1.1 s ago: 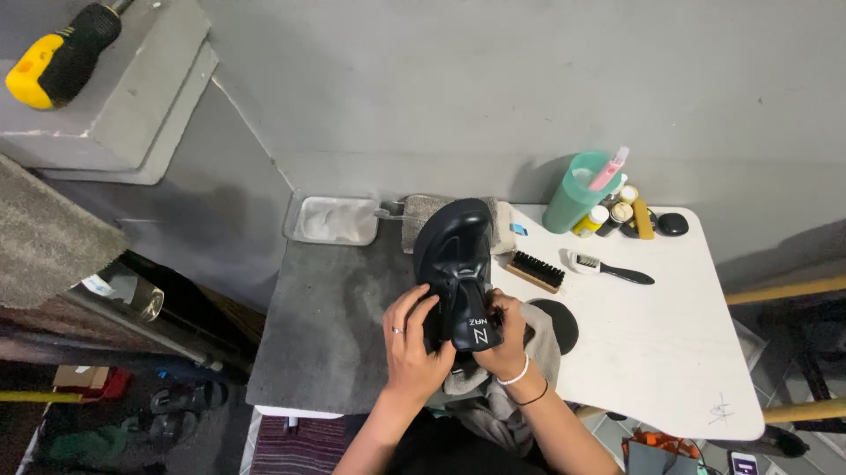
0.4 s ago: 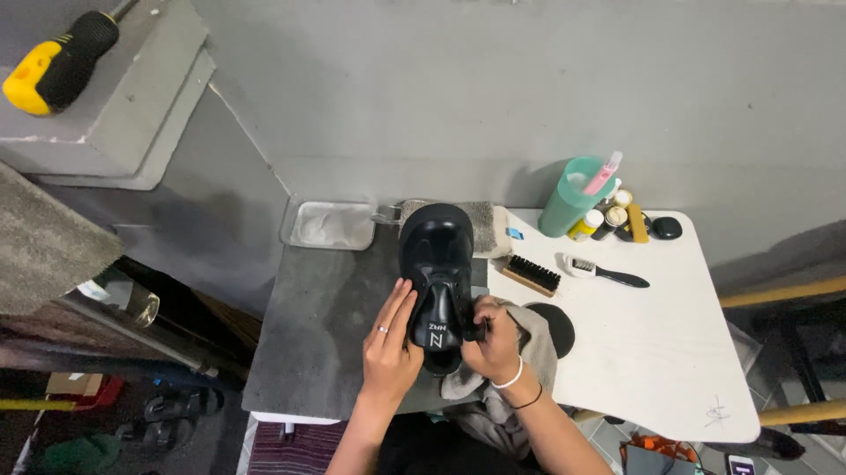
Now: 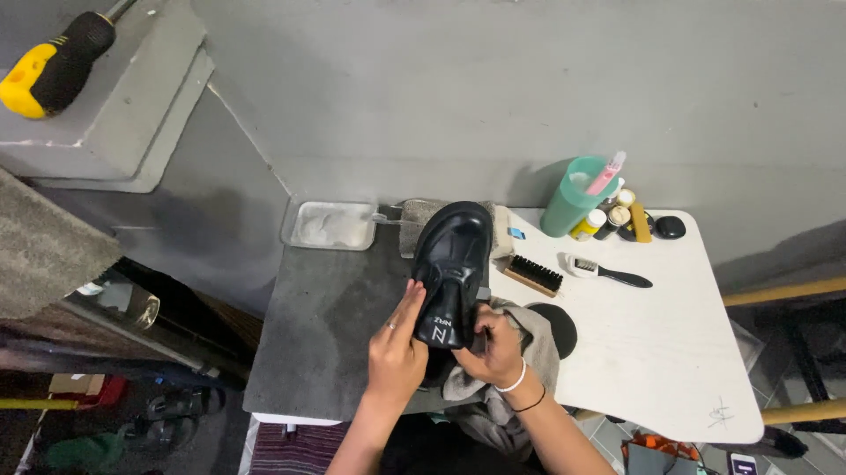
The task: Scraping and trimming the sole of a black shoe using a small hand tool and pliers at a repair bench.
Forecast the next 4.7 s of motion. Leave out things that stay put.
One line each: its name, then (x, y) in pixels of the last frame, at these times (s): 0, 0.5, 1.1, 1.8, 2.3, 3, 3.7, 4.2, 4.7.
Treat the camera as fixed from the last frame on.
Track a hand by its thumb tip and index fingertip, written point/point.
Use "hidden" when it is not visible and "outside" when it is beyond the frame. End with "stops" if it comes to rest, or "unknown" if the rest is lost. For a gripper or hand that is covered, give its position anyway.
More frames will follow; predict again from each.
black leather shoe: (449, 280) (420, 331) (427, 327) (431, 319) (429, 324) (426, 325) (426, 324) (426, 325) (417, 293)
small dark hand tool: (481, 338) (490, 322) (486, 317) hidden hidden hidden hidden hidden (493, 311)
left hand: (402, 326)/(421, 292) (384, 334)/(416, 308) (389, 331)/(425, 308) (422, 324)/(412, 343) (431, 333)/(441, 335) (433, 335)/(445, 321) (422, 327)/(441, 332) (422, 322)/(385, 349) (433, 330)/(427, 291)
right hand: (454, 341)/(478, 334) (472, 315)/(485, 323) (467, 307)/(483, 317) (449, 310)/(470, 314) (448, 311)/(467, 313) (446, 312)/(464, 312) (447, 312)/(465, 312) (447, 312)/(461, 309) (478, 298)/(486, 301)

